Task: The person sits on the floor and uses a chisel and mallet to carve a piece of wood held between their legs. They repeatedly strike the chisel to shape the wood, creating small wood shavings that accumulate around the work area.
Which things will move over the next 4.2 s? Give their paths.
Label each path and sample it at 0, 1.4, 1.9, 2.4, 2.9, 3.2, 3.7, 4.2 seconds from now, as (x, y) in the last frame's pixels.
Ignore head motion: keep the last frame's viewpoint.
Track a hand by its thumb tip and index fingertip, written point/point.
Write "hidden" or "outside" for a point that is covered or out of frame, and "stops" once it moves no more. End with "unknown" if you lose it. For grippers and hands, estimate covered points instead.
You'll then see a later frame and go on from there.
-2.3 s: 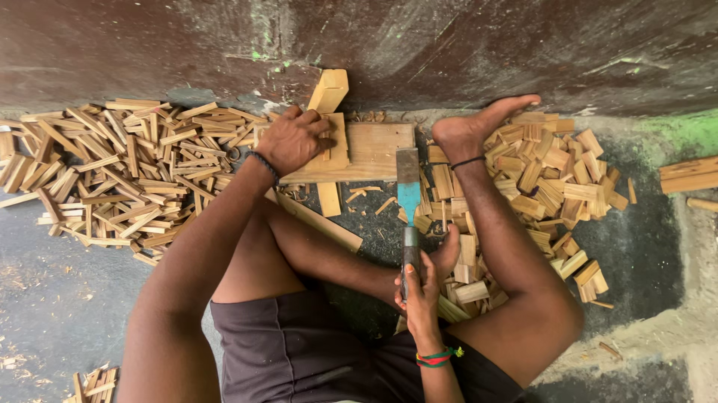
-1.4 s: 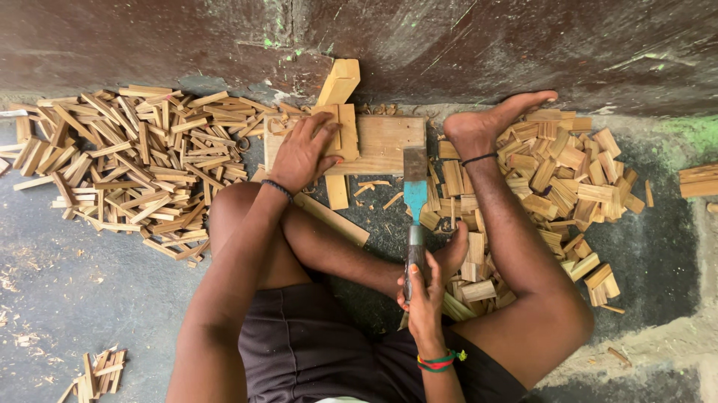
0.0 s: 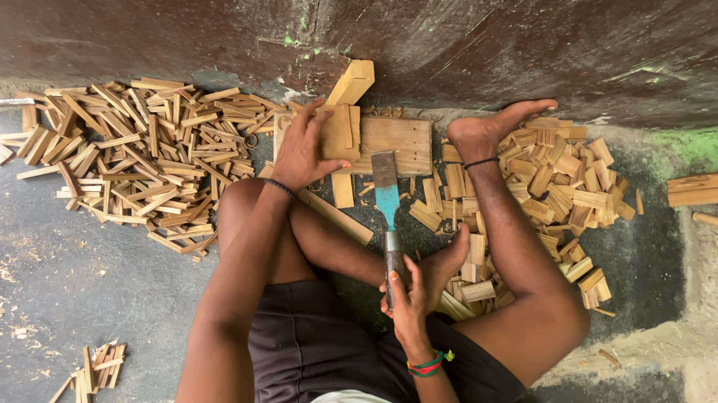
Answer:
wide chisel with teal blade and dark handle: (390, 228) (377, 234) (375, 233) (369, 232) (369, 194) (361, 189) (373, 212) (370, 199)
left hand: (351, 166)/(328, 110) (418, 227)/(404, 221) (416, 218)/(402, 214) (410, 214)/(395, 210) (405, 175)/(386, 172) (402, 168)/(388, 165) (415, 190)/(402, 188) (406, 173)/(387, 177)
right hand: (393, 273)/(401, 256) (393, 282)/(391, 264) (392, 278)/(386, 262) (382, 279)/(379, 265) (375, 240)/(376, 227) (364, 229)/(362, 216) (384, 254)/(377, 240) (375, 241)/(372, 231)

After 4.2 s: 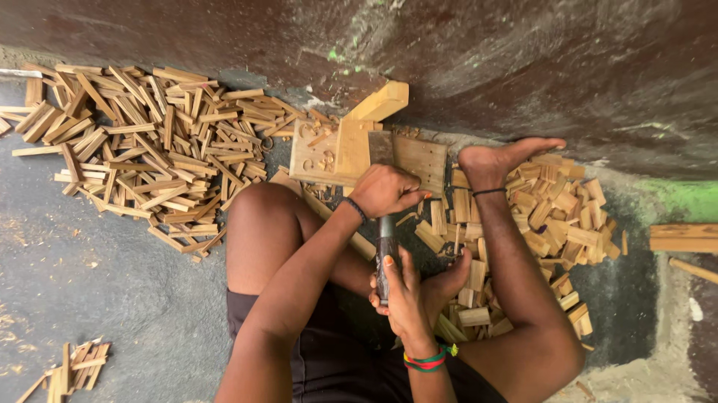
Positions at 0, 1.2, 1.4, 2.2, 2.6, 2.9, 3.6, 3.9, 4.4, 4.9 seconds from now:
wide chisel with teal blade and dark handle: (386, 217) (423, 213) (436, 226) (412, 231) (413, 238) (411, 253) (390, 251) (383, 250) (383, 246) (386, 214)
left hand: (425, 197)/(404, 198) (391, 188)/(380, 179) (375, 179)/(367, 157) (375, 170)/(362, 152) (369, 170)/(360, 147) (364, 168)/(360, 142) (410, 232)/(403, 210) (421, 241)/(399, 231) (421, 228)/(390, 220) (424, 197)/(395, 191)
right hand: (386, 260)/(383, 248) (424, 255)/(412, 250) (430, 263)/(423, 258) (409, 270)/(405, 259) (410, 279)/(423, 259) (414, 297)/(422, 274) (398, 299)/(405, 274) (392, 302)/(396, 276) (392, 295)/(399, 269) (387, 261)/(397, 236)

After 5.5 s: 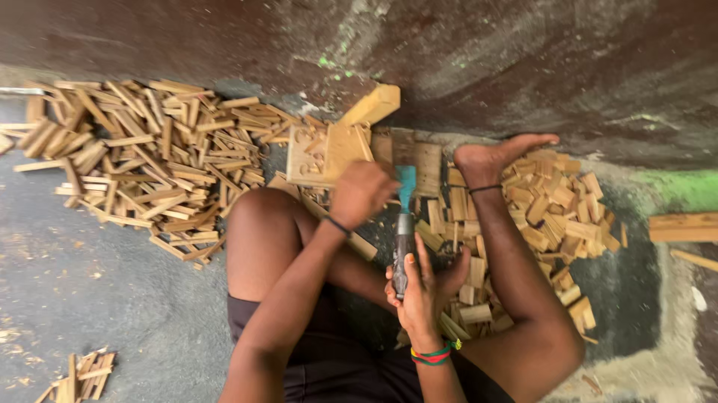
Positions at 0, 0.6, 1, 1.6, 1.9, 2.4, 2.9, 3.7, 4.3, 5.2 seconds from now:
wide chisel with teal blade and dark handle: (404, 215) (409, 238) (406, 241) (417, 242) (416, 242) (411, 242) (410, 243) (401, 247) (384, 251) (376, 246)
left hand: (399, 185)/(392, 175) (379, 173)/(369, 150) (388, 164)/(371, 145) (368, 168)/(363, 146) (366, 171)/(361, 148) (367, 174)/(363, 153) (368, 173)/(354, 153) (415, 227)/(408, 188) (419, 236)/(399, 235) (411, 230)/(385, 225)
right hand: (409, 256)/(413, 235) (412, 278)/(418, 257) (409, 280)/(415, 259) (419, 280)/(425, 260) (418, 280)/(424, 260) (415, 282)/(421, 263) (412, 282)/(421, 262) (408, 294)/(414, 269) (400, 295)/(400, 270) (376, 297)/(392, 264)

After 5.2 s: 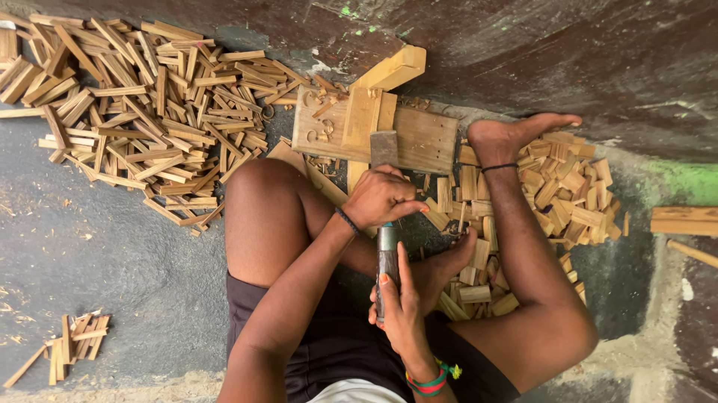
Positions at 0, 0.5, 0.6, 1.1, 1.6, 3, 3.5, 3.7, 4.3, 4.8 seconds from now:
wide chisel with teal blade and dark handle: (386, 224) (384, 217) (384, 214) (383, 180) (402, 204) (374, 178) (427, 201) (430, 204) (396, 207) (385, 208)
left hand: (425, 209)/(397, 203) (426, 205)/(395, 196) (425, 204)/(393, 196) (420, 164)/(399, 159) (446, 198)/(429, 187) (414, 166)/(392, 159) (382, 164)/(375, 140) (377, 154)/(369, 112) (413, 177)/(401, 140) (428, 198)/(401, 191)
right hand: (384, 277)/(401, 243) (379, 267)/(396, 235) (379, 265)/(397, 234) (376, 224)/(393, 197) (402, 253)/(411, 223) (371, 219)/(382, 193) (418, 245)/(426, 222) (421, 247)/(429, 227) (398, 255)/(404, 229) (390, 252)/(394, 227)

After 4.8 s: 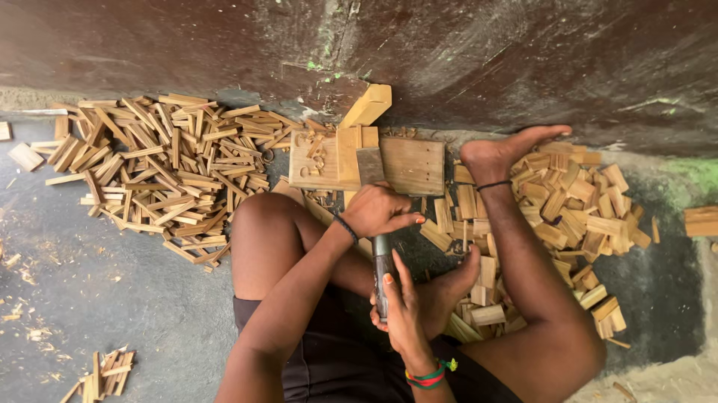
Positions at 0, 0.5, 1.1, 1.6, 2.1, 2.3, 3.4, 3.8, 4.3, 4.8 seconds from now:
wide chisel with teal blade and dark handle: (379, 233) (377, 222) (373, 201) (432, 220) (391, 232) (391, 229) (392, 228) (393, 229) (393, 229) (388, 224)
left hand: (418, 220)/(393, 216) (415, 208)/(389, 206) (407, 177)/(396, 174) (360, 176)/(337, 144) (347, 181)/(341, 141) (353, 182)/(336, 139) (358, 173)/(350, 151) (356, 169)/(347, 154) (358, 170)/(359, 150) (363, 169)/(361, 149)
right hand: (387, 276)/(392, 252) (381, 264)/(387, 241) (384, 236)/(383, 216) (429, 256)/(430, 239) (388, 274)/(399, 251) (390, 270)/(399, 248) (393, 269)/(398, 250) (394, 269)/(398, 251) (394, 270)/(399, 252) (383, 263)/(389, 247)

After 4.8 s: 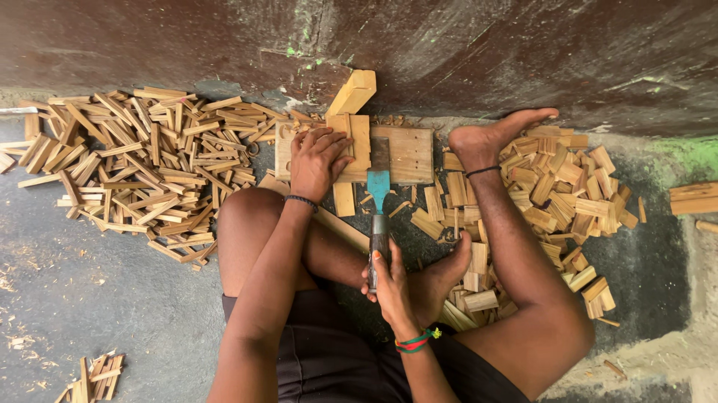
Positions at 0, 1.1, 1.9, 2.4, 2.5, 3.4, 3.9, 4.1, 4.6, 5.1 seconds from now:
wide chisel with teal blade and dark handle: (379, 214) (368, 251) (345, 256) (393, 264) (403, 260) (387, 245) (387, 244) (387, 243) (386, 242) (380, 242)
left hand: (351, 159)/(349, 140) (349, 162)/(348, 142) (347, 162)/(342, 141) (349, 164)/(336, 131) (348, 165)/(334, 127) (358, 163)/(333, 130) (421, 231)/(402, 225) (419, 228)/(403, 223) (419, 224)/(398, 221) (412, 221)/(390, 219)
right hand: (376, 254)/(382, 238) (372, 299)/(377, 278) (352, 301)/(356, 279) (398, 308)/(402, 290) (408, 304)/(411, 286) (402, 291)/(405, 271) (408, 288)/(400, 272) (407, 287)/(399, 271) (407, 285)/(398, 270) (396, 286)/(389, 273)

